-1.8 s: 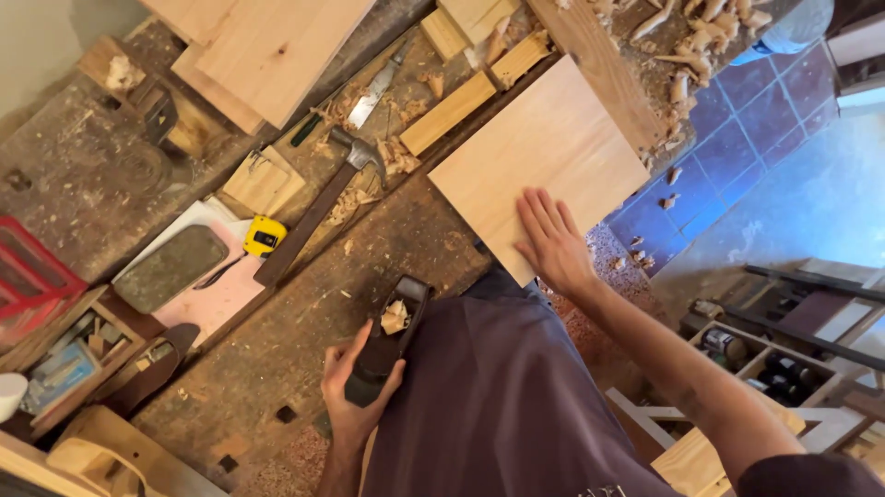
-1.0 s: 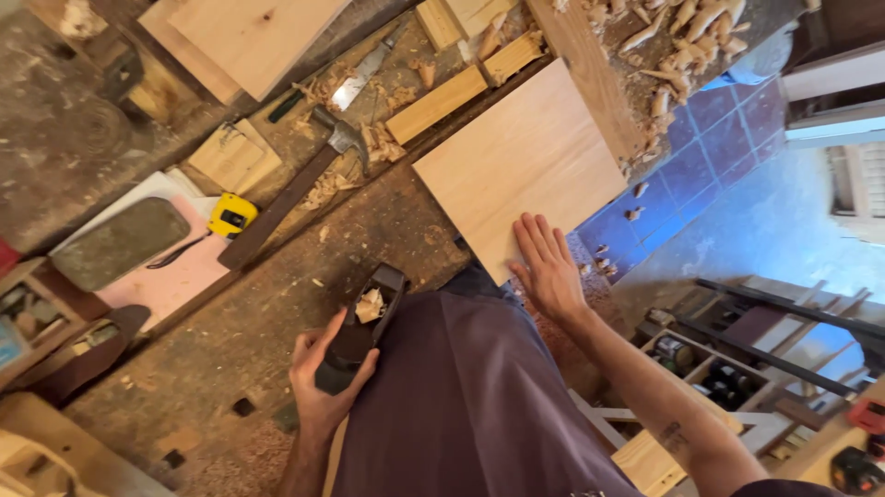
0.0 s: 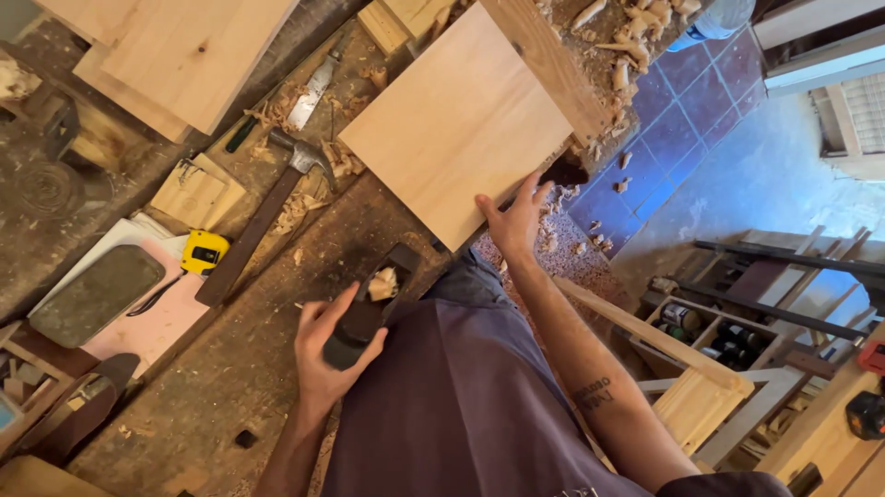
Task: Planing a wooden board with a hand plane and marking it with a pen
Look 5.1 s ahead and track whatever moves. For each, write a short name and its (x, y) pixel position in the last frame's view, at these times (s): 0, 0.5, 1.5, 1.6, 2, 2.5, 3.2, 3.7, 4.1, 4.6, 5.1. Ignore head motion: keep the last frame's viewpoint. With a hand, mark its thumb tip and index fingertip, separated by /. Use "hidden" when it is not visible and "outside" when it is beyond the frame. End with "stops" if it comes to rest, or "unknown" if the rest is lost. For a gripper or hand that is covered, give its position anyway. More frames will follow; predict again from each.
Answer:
square light wooden board: (458, 127) (450, 109) (454, 109) (449, 144) (403, 226) (478, 184) (492, 159) stops
small dark hand plane: (371, 305) (375, 232) (346, 272) (297, 316) (268, 351) (327, 323) (353, 282) (349, 167) outside (383, 134) (486, 68)
left hand: (380, 332)/(351, 286) (383, 246)/(372, 194) (369, 281)/(340, 237) (322, 328)/(285, 291) (290, 369)/(244, 348) (342, 350)/(309, 321) (364, 311)/(331, 265) (357, 189)/(347, 133) (549, 33)/outside (399, 143)/(388, 103) (491, 96)/(480, 36)
right hand: (479, 198)/(537, 174) (411, 162)/(403, 174) (494, 109)/(531, 68) (489, 145)/(532, 121) (436, 226)/(460, 153) (490, 240)/(556, 213) (501, 208)/(570, 197) (374, 107)/(370, 126) outside (417, 91)/(404, 105) (523, 34)/(502, 57)

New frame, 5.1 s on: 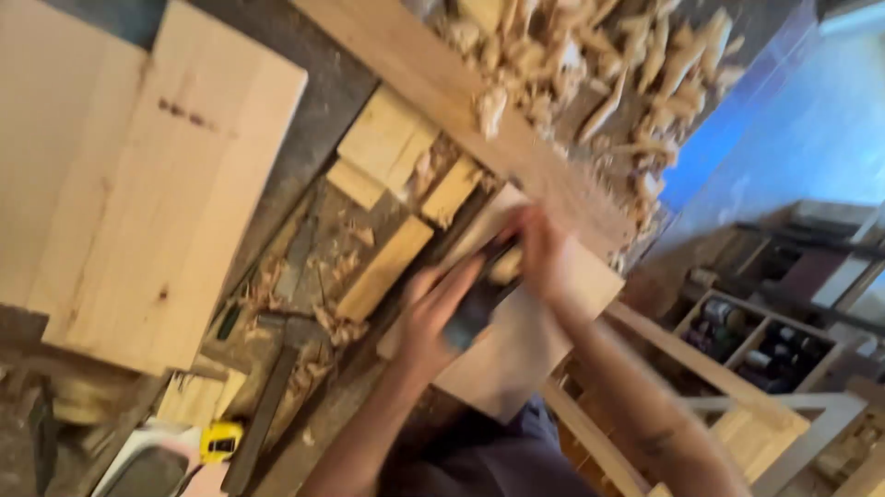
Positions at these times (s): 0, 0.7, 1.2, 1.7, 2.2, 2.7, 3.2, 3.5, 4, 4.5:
small dark hand plane: (488, 283) (497, 264) outside outside outside outside outside outside (591, 207) (433, 436)
small round brown can: (34, 466) (34, 466) (34, 466) (34, 466) outside outside (35, 466) stops
left hand: (498, 329)/(477, 272) (498, 315)/(492, 247) outside outside outside outside outside outside (584, 270)/(584, 212) (430, 433)/(429, 384)
right hand: (529, 220)/(507, 241) (555, 199)/(534, 209) outside outside outside outside outside (368, 480)/(365, 470) (622, 172)/(618, 178) (479, 373)/(461, 371)

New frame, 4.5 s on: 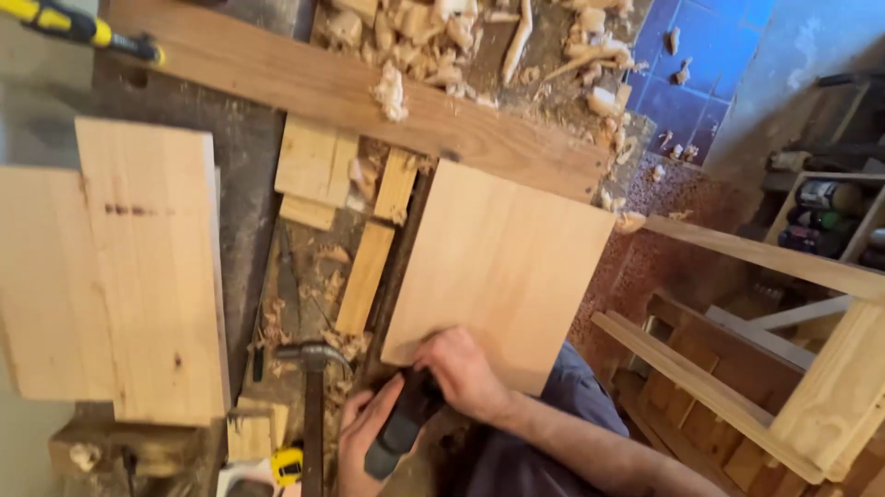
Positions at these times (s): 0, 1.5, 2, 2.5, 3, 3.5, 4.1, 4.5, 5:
small dark hand plane: (407, 418) (490, 255) (408, 380) outside outside outside outside outside outside
left hand: (420, 414)/(400, 369) (469, 282)/(469, 247) (412, 458)/(359, 431) outside outside outside outside outside outside
right hand: (428, 349)/(416, 350) (536, 189)/(509, 206) (466, 305)/(461, 249) (486, 345)/(476, 302) (476, 404)/(459, 361) (473, 418)/(453, 377) (489, 496)/(461, 479) outside outside

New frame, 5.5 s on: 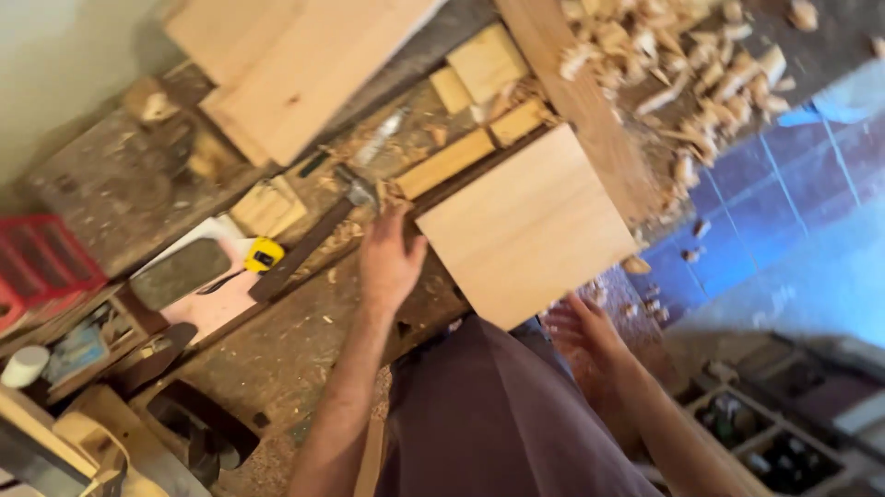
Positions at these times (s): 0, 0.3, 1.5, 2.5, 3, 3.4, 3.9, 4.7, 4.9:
square light wooden board: (527, 225) (533, 226) (535, 273) (534, 279) (491, 275) (450, 317) (423, 346) (468, 307) (462, 302)
left hand: (420, 242)/(398, 210) (454, 242)/(434, 220) outside/(382, 425) (388, 319)/(394, 330) (347, 356)/(347, 333) (345, 335)/(345, 317) (300, 346)/(341, 338) (247, 378)/(171, 286) (259, 377)/(174, 290)
right hand: (569, 292)/(558, 301) (564, 267)/(559, 270) (653, 336)/(630, 318) (681, 393)/(662, 334) (656, 398)/(610, 344) (604, 459)/(585, 402) (568, 439)/(670, 452) (550, 369)/(623, 406) (541, 363)/(601, 389)

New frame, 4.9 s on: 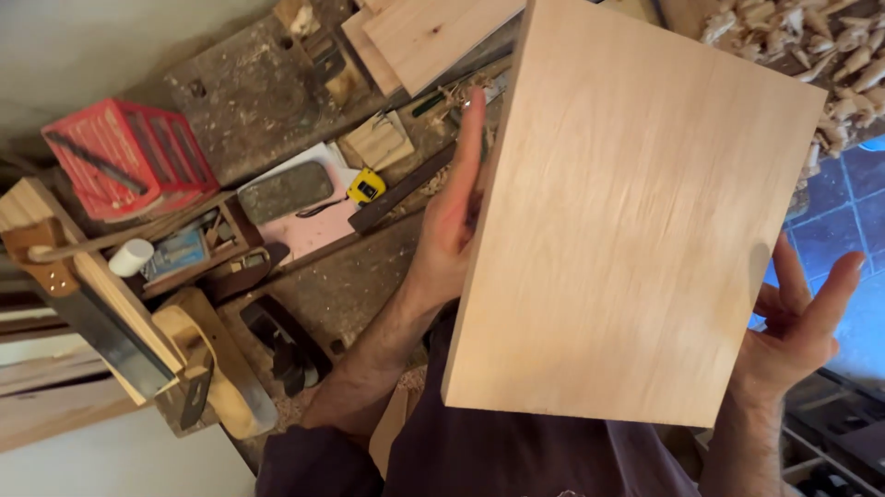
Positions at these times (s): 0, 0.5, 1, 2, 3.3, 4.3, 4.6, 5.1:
square light wooden board: (622, 221) (625, 257) (689, 213) (595, 221) (598, 210) (608, 203) stops
left hand: (519, 208)/(463, 108) (517, 220)/(481, 129) (526, 221)/(518, 226) (437, 211)/(428, 195) (317, 216)/(288, 176) (293, 211)/(269, 179) (280, 205)/(268, 182) (307, 213)/(258, 179)
right hand: (721, 277)/(854, 270) (755, 281)/(781, 258) (796, 281)/(774, 294) (642, 265)/(634, 273) (643, 273)/(632, 280) (623, 273)/(611, 279) stops

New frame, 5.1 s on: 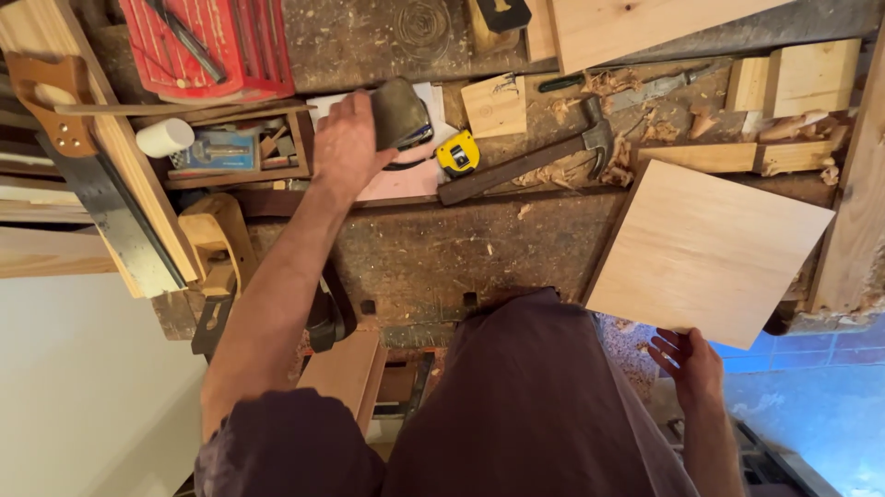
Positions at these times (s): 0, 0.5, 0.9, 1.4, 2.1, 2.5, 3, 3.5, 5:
square light wooden board: (709, 253) (710, 252) (716, 255) (725, 261) (736, 262) (785, 289) (822, 298) outside outside
grey-green metal tin lid: (380, 117) (352, 28) (362, 43) stops
blue pen: hidden (403, 141) (403, 141) (403, 141) (570, 276) (630, 277) (617, 229) (702, 300) (871, 333)
left hand: (397, 152)/(357, 92) (382, 61)/(321, 13) (376, 156)/(372, 144) (400, 160)/(389, 155) (655, 278)/(664, 266) (699, 310)/(721, 281) (730, 268)/(708, 242) outside outside
right hand: (688, 331)/(672, 330) (684, 331)/(669, 329) (694, 330)/(682, 330) (708, 343)/(702, 344) (737, 348)/(730, 345) (784, 364)/(767, 352) (819, 400)/(799, 384) outside outside

